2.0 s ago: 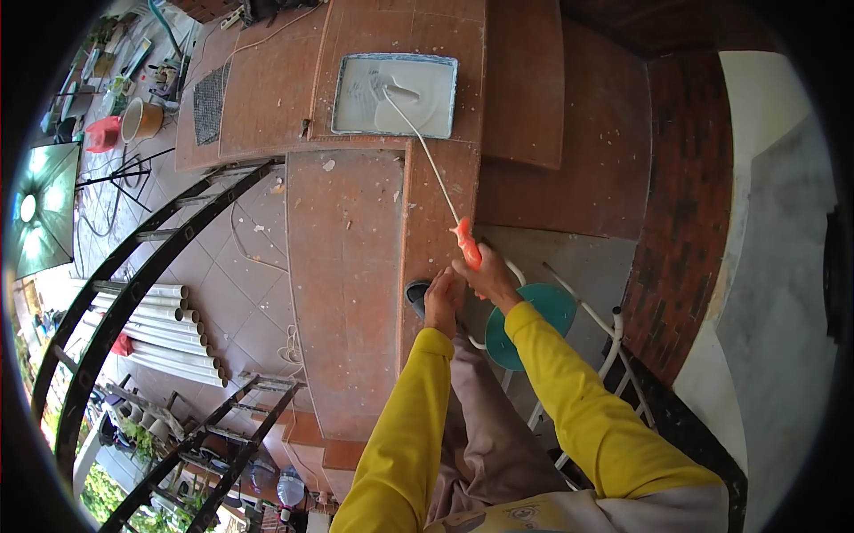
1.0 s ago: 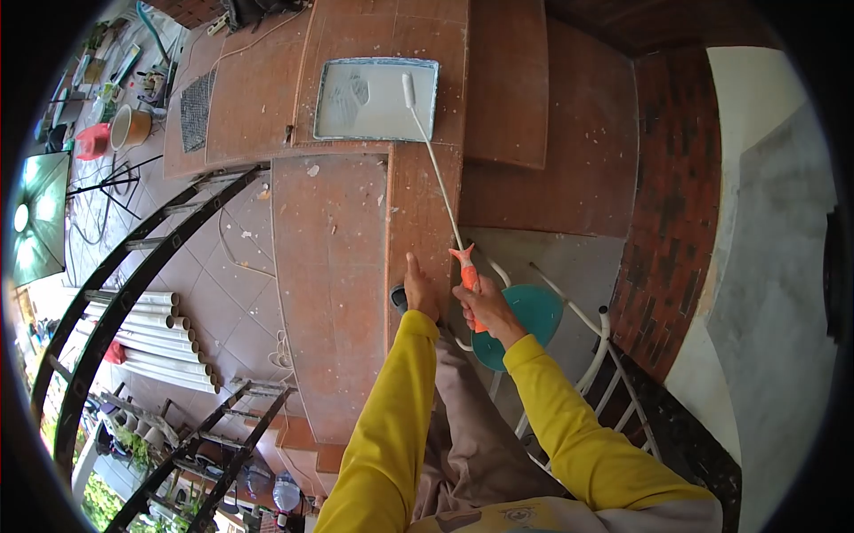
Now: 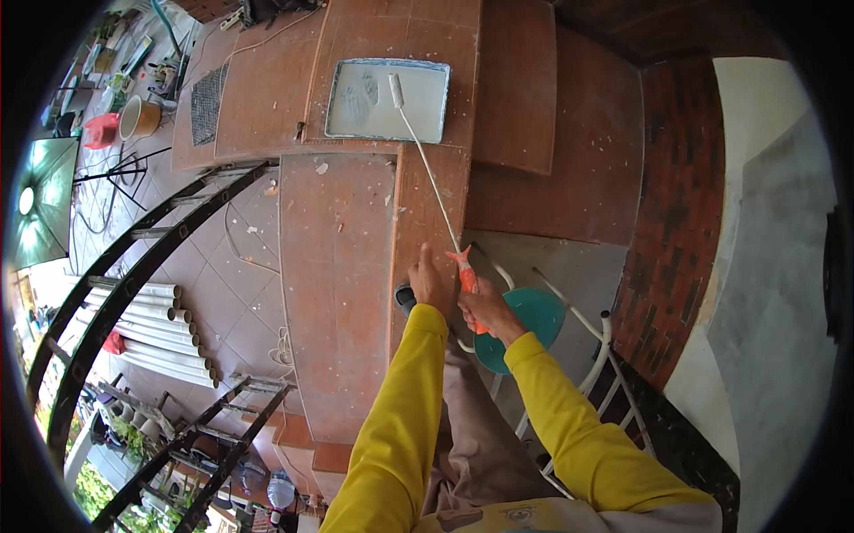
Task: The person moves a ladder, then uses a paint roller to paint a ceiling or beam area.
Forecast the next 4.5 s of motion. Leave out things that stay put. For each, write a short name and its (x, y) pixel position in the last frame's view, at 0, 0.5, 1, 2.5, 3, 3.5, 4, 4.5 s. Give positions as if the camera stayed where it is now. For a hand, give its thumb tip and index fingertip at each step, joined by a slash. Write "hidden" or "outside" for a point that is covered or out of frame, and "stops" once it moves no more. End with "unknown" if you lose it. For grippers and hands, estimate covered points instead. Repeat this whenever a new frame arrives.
long paint roller with orange handle: (440, 199) (451, 199) (447, 203) (446, 196) (439, 198) (445, 193) (434, 238) (421, 344)
left hand: (437, 245)/(457, 256) (463, 262)/(457, 259) (469, 264)/(471, 273) (462, 272)/(462, 270) (467, 273)/(467, 269) (434, 345)/(428, 339) (397, 439)/(400, 433) (379, 499)/(381, 489)
right hand: (459, 296)/(457, 291) (466, 299)/(468, 292) (464, 298)/(462, 296) (466, 300)/(473, 277) (458, 295)/(473, 280) (465, 291)/(474, 278) (442, 314)/(450, 308) (433, 404)/(442, 399)

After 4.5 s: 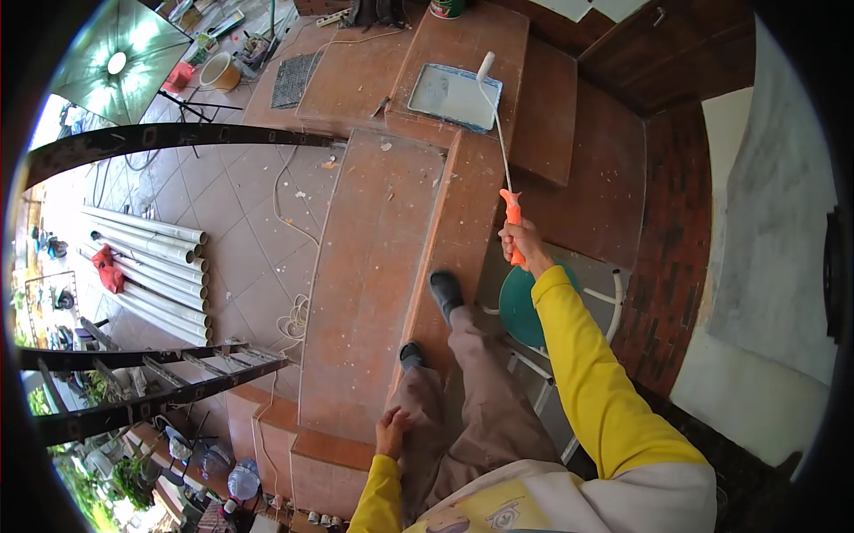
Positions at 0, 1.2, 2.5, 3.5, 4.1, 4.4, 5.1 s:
long paint roller with orange handle: (504, 157) (535, 247) (539, 497) outside outside outside hidden
left hand: (401, 411)/(403, 406) (413, 477)/(413, 471) (465, 504)/(460, 494) outside outside outside/(670, 527) (665, 524)/(668, 520)
right hand: (502, 230)/(509, 227) (521, 339)/(532, 338) outside outside outside outside unknown

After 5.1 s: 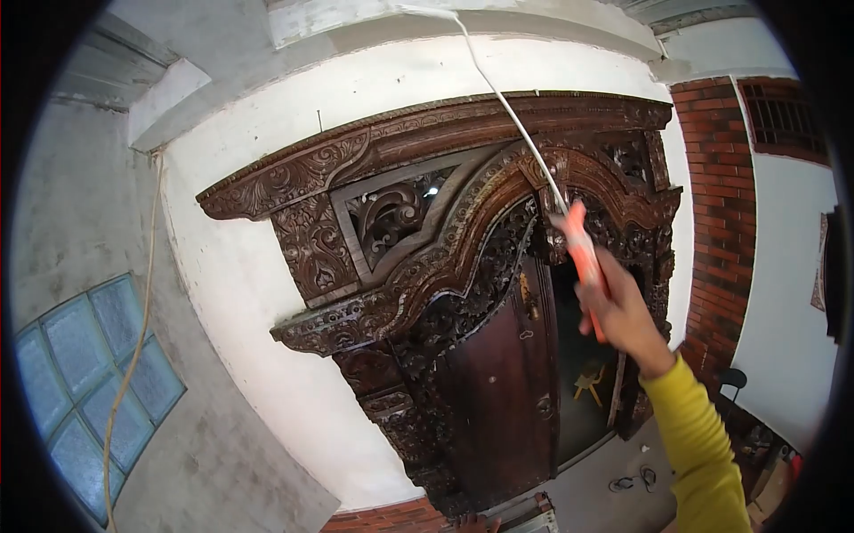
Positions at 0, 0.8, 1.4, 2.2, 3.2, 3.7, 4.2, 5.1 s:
long paint roller with orange handle: (536, 153) (409, 41) (431, 83) (387, 95) (370, 81) (353, 95) (302, 100) (313, 135)
left hand: (497, 521)/(491, 517) (484, 489)/(476, 485) (483, 482)/(474, 476) (480, 479)/(468, 472) (398, 128)/(402, 115) (408, 161)/(392, 140) (340, 158)/(324, 145) (357, 215)/(338, 196)
right hand: (586, 288)/(578, 269) (436, 81)/(437, 89) (464, 149)/(470, 142) (409, 152)/(417, 145) (389, 122)/(397, 115) (377, 143)/(386, 123) (317, 139)/(328, 129) (338, 197)/(347, 175)

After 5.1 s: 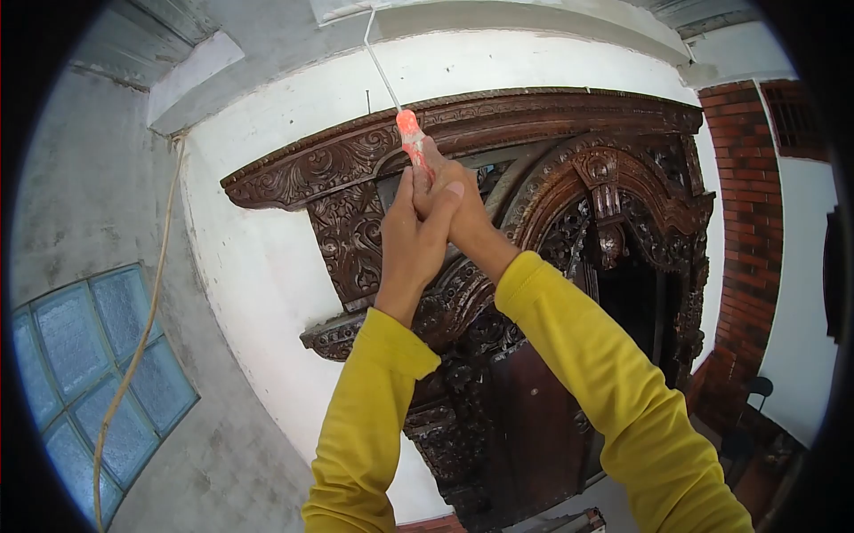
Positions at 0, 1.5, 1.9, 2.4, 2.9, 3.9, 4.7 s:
long paint roller with orange handle: (390, 91) (555, 87) (523, 15) (552, 77) (509, 22) (495, 44) (449, 39)
left hand: (452, 185)/(413, 168) (494, 304)/(462, 261) (488, 348)/(462, 305) (517, 360)/(498, 312) (484, 368)/(462, 324) (513, 328)/(489, 280) (488, 351)/(457, 303)
right hand: (416, 168)/(424, 146) (579, 150)/(572, 135) (540, 38)/(548, 60) (574, 114)/(564, 123) (525, 43)/(530, 65) (519, 83)/(519, 102) (472, 81)/(471, 96)

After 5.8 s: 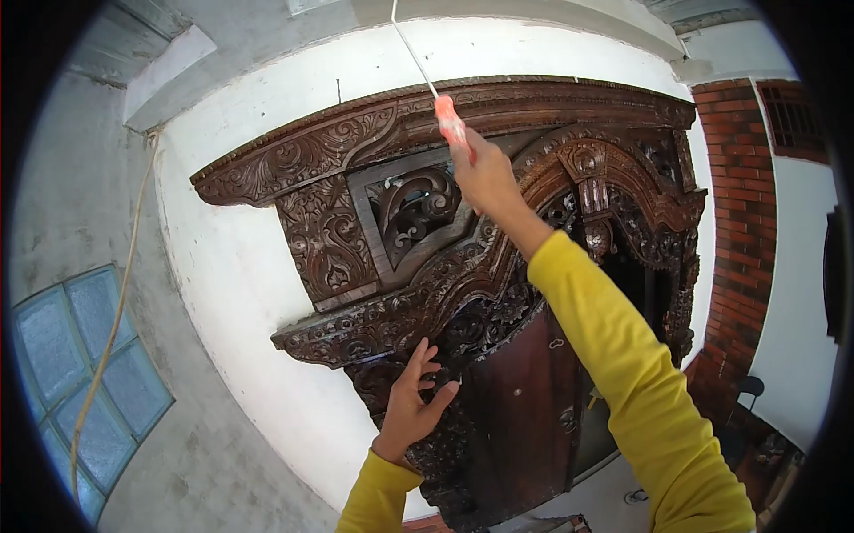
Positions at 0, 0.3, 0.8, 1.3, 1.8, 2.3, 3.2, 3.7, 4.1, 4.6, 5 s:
long paint roller with orange handle: (427, 80) (399, 54) (364, 51) (501, 81) (599, 78) (573, 77) (592, 43) (599, 49) (607, 74) (518, 39) (511, 42)
left hand: (455, 386)/(425, 338) (444, 397)/(412, 347) (423, 392)/(387, 344) (463, 403)/(436, 361) (460, 415)/(436, 383) (461, 417)/(437, 383) (484, 403)/(464, 369) (547, 483)/(535, 459) (563, 485)/(558, 460) (503, 423)/(488, 380) (500, 403)/(481, 357)
right hand: (456, 143)/(452, 134) (425, 111)/(421, 110) (384, 102)/(384, 104) (530, 167)/(527, 152) (617, 121)/(607, 121) (581, 116)/(576, 128) (595, 64)/(596, 85) (604, 72)/(605, 89) (616, 108)/(610, 120) (541, 74)/(540, 87) (529, 72)/(530, 89)

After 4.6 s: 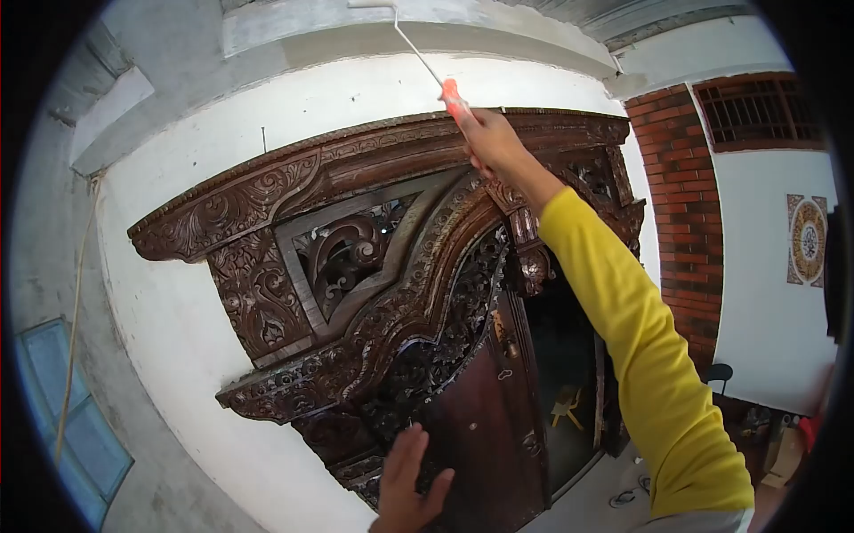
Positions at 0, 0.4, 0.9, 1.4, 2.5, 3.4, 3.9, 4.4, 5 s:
long paint roller with orange handle: (435, 76) (429, 79) (447, 51) (485, 122) (431, 119) (434, 74) hidden hidden (412, 79)
left hand: (448, 470)/(424, 432) (439, 454)/(411, 413) (416, 453)/(388, 417) (467, 464)/(443, 430) (391, 523)/(368, 501) (369, 527)/(344, 508) (362, 433)/(349, 391) (401, 22)/(485, 28) (407, 49)/(451, 48)
right hand: (458, 110)/(458, 124) (447, 109)/(449, 127) (467, 81)/(473, 104) (514, 185)/(514, 189) (488, 176)/(497, 171) (480, 84)/(482, 70) (498, 57)/(496, 53) (454, 58)/(464, 56) (426, 91)/(438, 82)

